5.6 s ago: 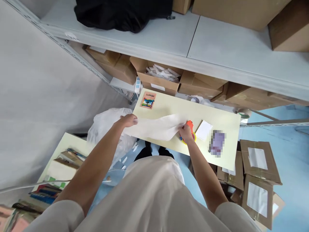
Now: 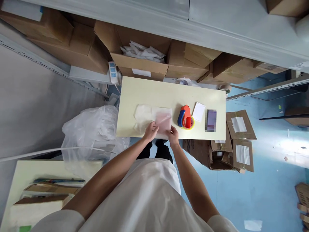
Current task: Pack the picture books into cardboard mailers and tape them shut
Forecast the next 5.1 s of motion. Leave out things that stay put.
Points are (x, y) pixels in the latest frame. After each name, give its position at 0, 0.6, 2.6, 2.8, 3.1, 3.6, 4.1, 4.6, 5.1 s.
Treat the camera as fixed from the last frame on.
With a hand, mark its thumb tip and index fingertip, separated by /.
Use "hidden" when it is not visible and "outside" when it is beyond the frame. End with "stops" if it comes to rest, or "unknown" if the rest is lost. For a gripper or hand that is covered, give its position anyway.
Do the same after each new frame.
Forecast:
white translucent wrapping sheet: (154, 121) (151, 119) (134, 85) (134, 86) stops
small pink picture book: (163, 122) (152, 118) (134, 86) stops
left hand: (159, 127)/(157, 123) (148, 122)/(150, 123) unknown

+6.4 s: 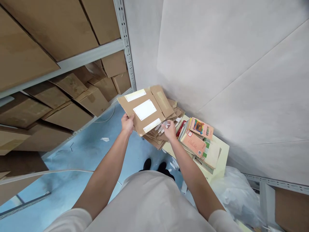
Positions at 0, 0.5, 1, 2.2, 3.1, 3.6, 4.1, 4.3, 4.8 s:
cardboard mailer with white labels: (146, 109) (165, 111) (244, 196) outside outside outside outside outside outside
left hand: (135, 113)/(133, 112) (141, 112)/(141, 107) (225, 160)/(229, 150) outside outside outside outside outside outside
right hand: (161, 125)/(165, 122) (199, 106)/(206, 100) outside/(293, 231) outside outside outside outside outside outside

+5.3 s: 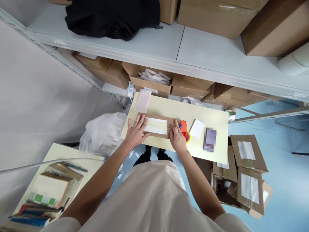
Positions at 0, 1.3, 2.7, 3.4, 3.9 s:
cardboard mailer with white labels: (156, 126) (150, 132) (154, 129) (155, 130) (152, 129)
orange and blue tape dispenser: (184, 130) hidden (158, 135) (170, 137) (190, 135)
left hand: (150, 133)/(149, 119) (151, 134)/(153, 122) (137, 123)/(137, 119) (145, 139)/(150, 115) (167, 145)/(171, 123)

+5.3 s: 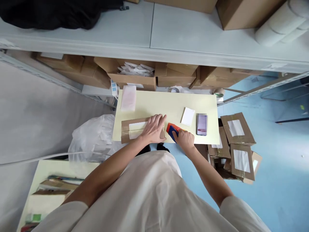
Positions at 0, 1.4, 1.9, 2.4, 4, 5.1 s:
white translucent wrapping sheet: (128, 98) (128, 98) (128, 98) (128, 98) hidden (153, 120)
small pink picture book: (128, 98) (128, 98) (128, 98) (128, 98) hidden (153, 120)
cardboard mailer with white labels: (142, 130) (147, 126) (147, 125) (147, 126) (150, 120) (148, 119)
orange and blue tape dispenser: (174, 132) (178, 127) stops
left hand: (166, 138)/(168, 116) (128, 122)/(130, 116) (135, 137)/(132, 124) (125, 121)/(121, 115) unknown
right hand: (174, 132)/(178, 135) (166, 127)/(164, 119) (157, 140)/(164, 126) (171, 126)/(174, 120) (158, 131)/(170, 117) (166, 127)/(168, 112)

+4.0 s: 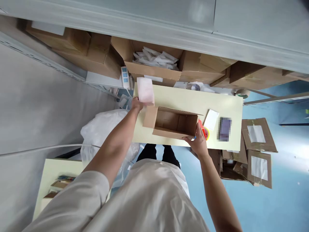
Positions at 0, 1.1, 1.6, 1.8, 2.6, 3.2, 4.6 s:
white translucent wrapping sheet: hidden (180, 125) (175, 121) (173, 122) (177, 120) (180, 121) hidden
small pink picture book: hidden (180, 125) (175, 121) (173, 122) (177, 120) (180, 121) hidden
cardboard mailer with white labels: (173, 122) (173, 122) (175, 124) (175, 124) (180, 126) (181, 122) (177, 121)
right hand: (184, 136)/(198, 122) (192, 131)/(195, 116) (189, 133)/(195, 116) (183, 137)/(180, 128) (170, 128)/(167, 124) (197, 112)/(188, 102) (195, 124)/(195, 109)

